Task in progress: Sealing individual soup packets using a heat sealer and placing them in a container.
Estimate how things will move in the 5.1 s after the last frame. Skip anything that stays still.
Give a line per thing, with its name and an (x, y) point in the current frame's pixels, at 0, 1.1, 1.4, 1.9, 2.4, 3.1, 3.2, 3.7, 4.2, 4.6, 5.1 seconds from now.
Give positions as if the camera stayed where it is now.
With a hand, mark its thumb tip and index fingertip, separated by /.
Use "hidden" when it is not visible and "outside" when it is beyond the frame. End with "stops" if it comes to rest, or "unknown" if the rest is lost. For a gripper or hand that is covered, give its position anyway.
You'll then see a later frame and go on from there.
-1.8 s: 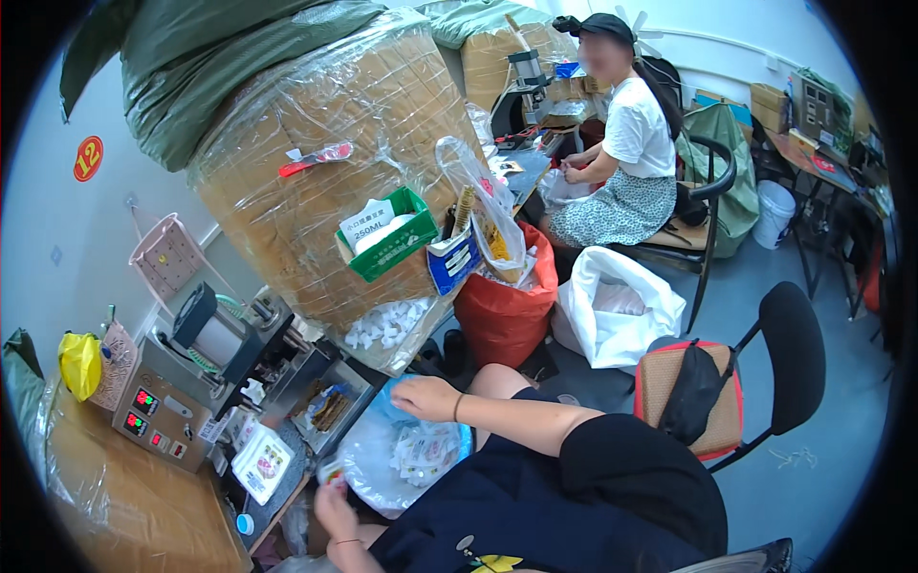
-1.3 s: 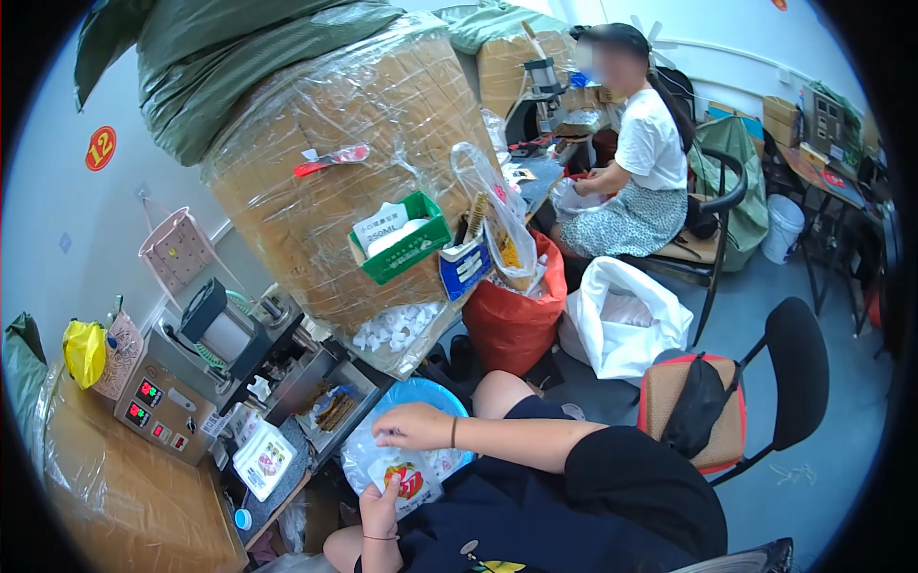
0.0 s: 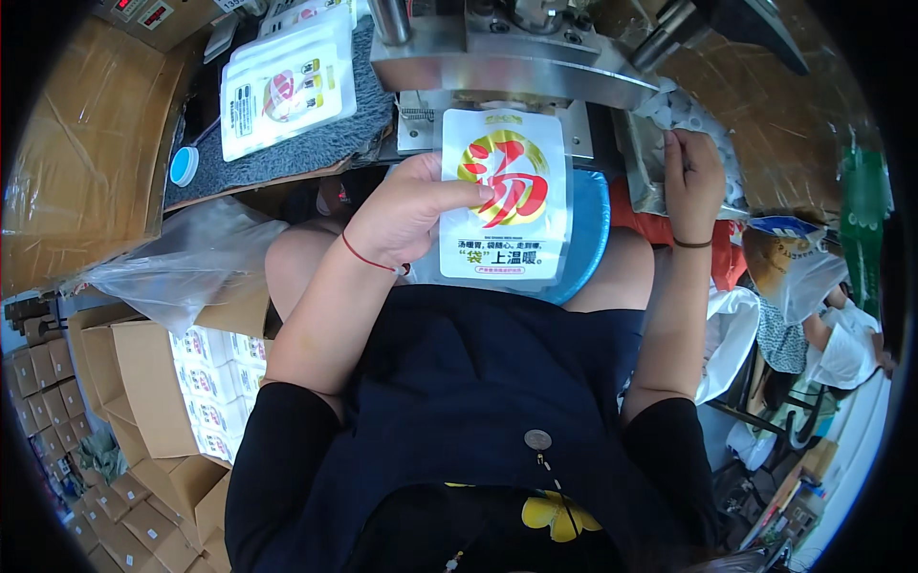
white soup pouch with red logo: (502, 193) (481, 214) (481, 214) (481, 214) hidden hidden hidden hidden hidden hidden hidden
blue basin with plastic liner: (516, 251) (494, 231) (490, 209) (494, 198) hidden hidden hidden hidden hidden hidden hidden
left hand: (494, 192)/(506, 172) (447, 272)/(428, 225) (421, 257)/(415, 231) (425, 247)/(418, 224) (386, 152)/(393, 135) (338, 239)/(339, 223) (366, 255)/(370, 240) (311, 493)/(308, 480) (342, 316)/(335, 312) unknown
right hand: (672, 138)/(675, 136) (550, 286)/(549, 272) (556, 289)/(553, 273) (545, 277)/(545, 257) (554, 202)/(550, 198) unknown

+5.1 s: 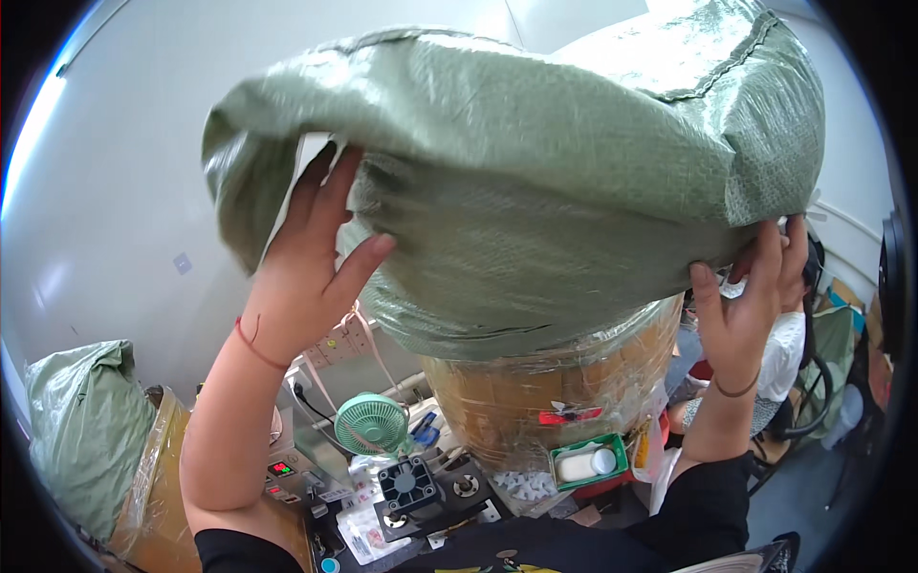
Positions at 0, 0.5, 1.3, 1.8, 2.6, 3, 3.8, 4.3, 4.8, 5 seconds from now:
large green woven sack: (531, 193) (508, 185) (491, 174) (484, 189) (592, 321) stops
left hand: (381, 244)/(353, 157) (356, 137)/(359, 120) (332, 99)/(323, 102) (326, 95)/(315, 99) (169, 506)/(131, 469) outside outside outside outside outside
right hand: (703, 259)/(760, 206) (674, 95)/(685, 62) (632, 172)/(657, 105) (556, 133)/(573, 81) (626, 329)/(635, 304) (555, 563)/(545, 561) (552, 536)/(550, 533) outside outside outside

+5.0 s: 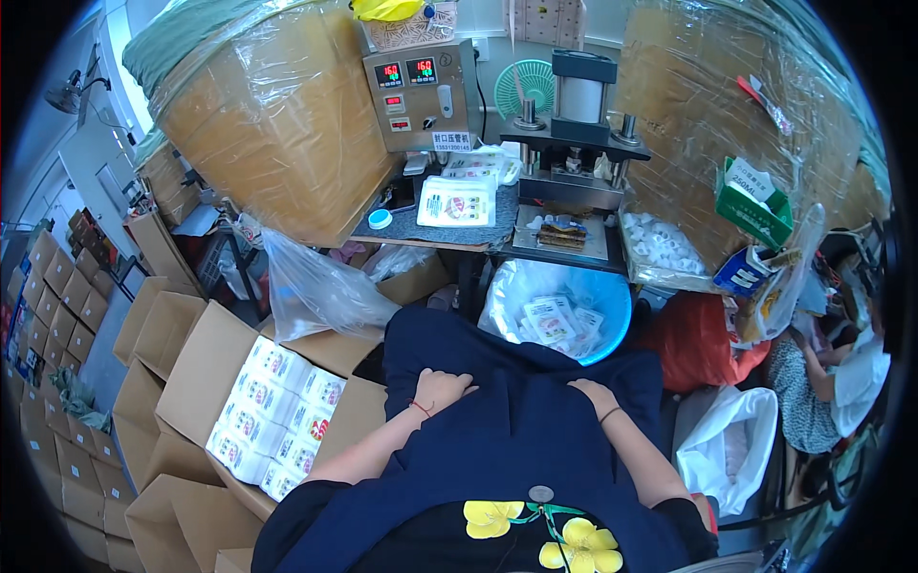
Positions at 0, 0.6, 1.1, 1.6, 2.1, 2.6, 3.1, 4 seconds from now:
blue basin with plastic liner: (556, 311) (555, 312) (557, 322) (556, 295) (548, 240) stops
white soup pouch with red logo: (458, 205) (458, 205) (458, 205) (458, 205) (465, 237) (549, 278) (567, 293) (560, 266)
white soup pouch with red logo: hidden hidden hidden hidden (466, 195) (466, 195) (466, 195) (504, 247)
white plastic spout: hidden hidden hidden hidden hidden (582, 234) (577, 255) hidden
left hand: (472, 388)/(463, 388) (492, 384)/(511, 373) (515, 379)/(521, 376) (497, 360)/(505, 358) (475, 264)/(476, 239) (543, 285)/(536, 290) (562, 302)/(571, 298) (497, 263)/(498, 260)
right hand: (567, 397)/(569, 395) (566, 377)/(565, 362) (556, 377)/(555, 372) (582, 363)/(571, 355) (645, 260)/(646, 253) (583, 232)/(583, 231) (637, 243)/(637, 235) (609, 254)/(608, 254)

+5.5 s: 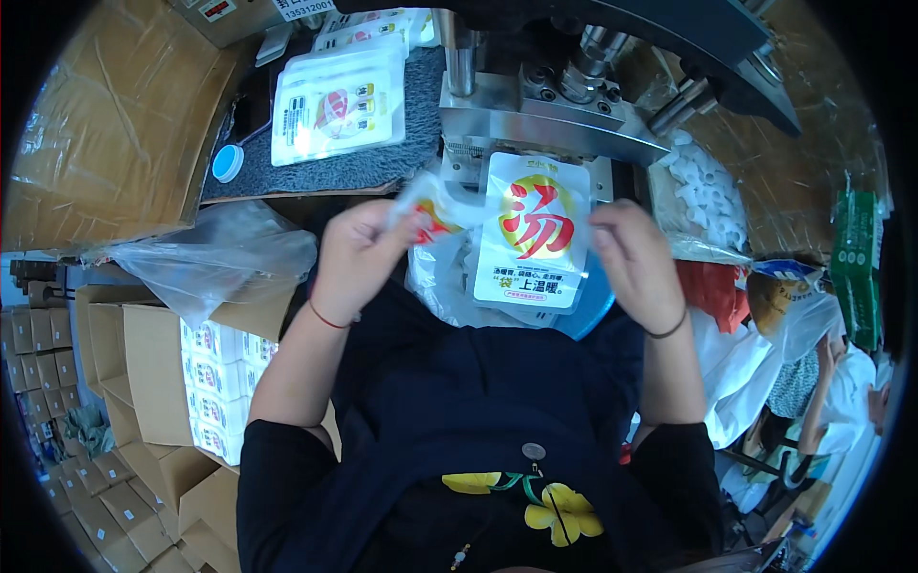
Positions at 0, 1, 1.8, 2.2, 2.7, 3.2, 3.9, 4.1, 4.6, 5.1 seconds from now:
white soup pouch with red logo: (435, 212) (530, 230) hidden hidden hidden hidden hidden hidden hidden hidden
white soup pouch with red logo: (336, 113) (336, 113) (532, 285) (543, 239) (536, 230) hidden hidden hidden hidden hidden
white soup pouch with red logo: hidden hidden (335, 114) (335, 114) (361, 152) (522, 272) (528, 217) (528, 217) (528, 217) hidden
white soup pouch with red logo: hidden hidden hidden hidden hidden (337, 111) (337, 111) (321, 115) (406, 281) (437, 339)
white plastic spout: hidden hidden (560, 208) (550, 150) hidden hidden hidden hidden hidden hidden
white plastic spout: hidden hidden hidden hidden (696, 193) (549, 196) hidden hidden hidden hidden
left hand: (418, 222)/(419, 219) (473, 176)/(462, 160) (524, 278)/(528, 281) (536, 249)/(549, 231) (383, 186)/(377, 145) (515, 268)/(512, 272) (463, 162)/(444, 141) (389, 196)/(371, 143) (407, 267)/(407, 263) (438, 307)/(435, 298)
right hand: (608, 229)/(603, 218) (670, 207)/(672, 189) (585, 200)/(579, 194) (679, 194)/(683, 175) (689, 203)/(694, 184) (572, 197)/(568, 188) (674, 195)/(674, 171) (691, 187)/(694, 163) (569, 245)/(566, 219) (492, 223)/(488, 208)

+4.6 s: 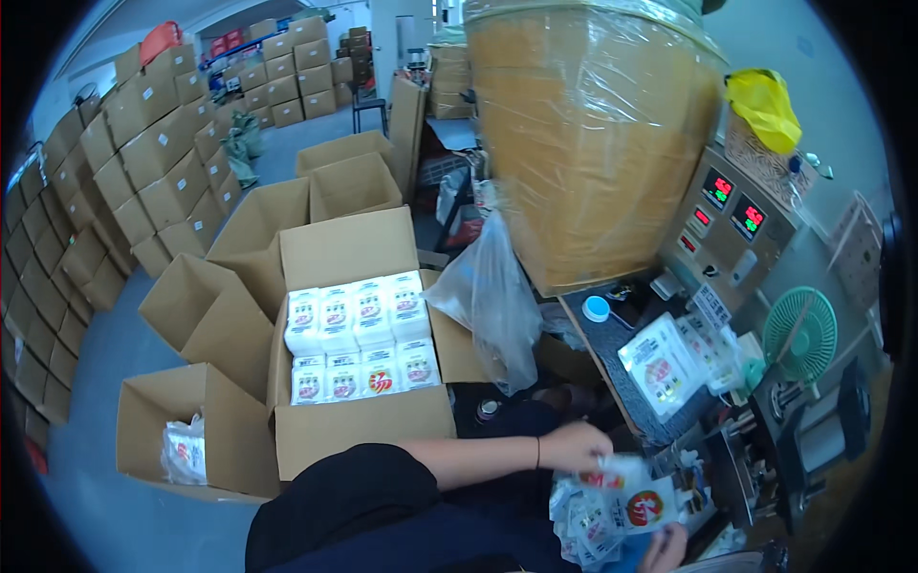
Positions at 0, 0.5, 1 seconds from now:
white soup pouch with red logo: (608, 474) (588, 508) (604, 538)
white plastic spout: hidden (666, 491) (660, 526)
left hand: (600, 469)/(599, 467) (591, 499)/(590, 495) (603, 536)/(598, 538)
right hand: (657, 538)/(667, 527) (664, 493)/(664, 487) (661, 526)/(663, 528)

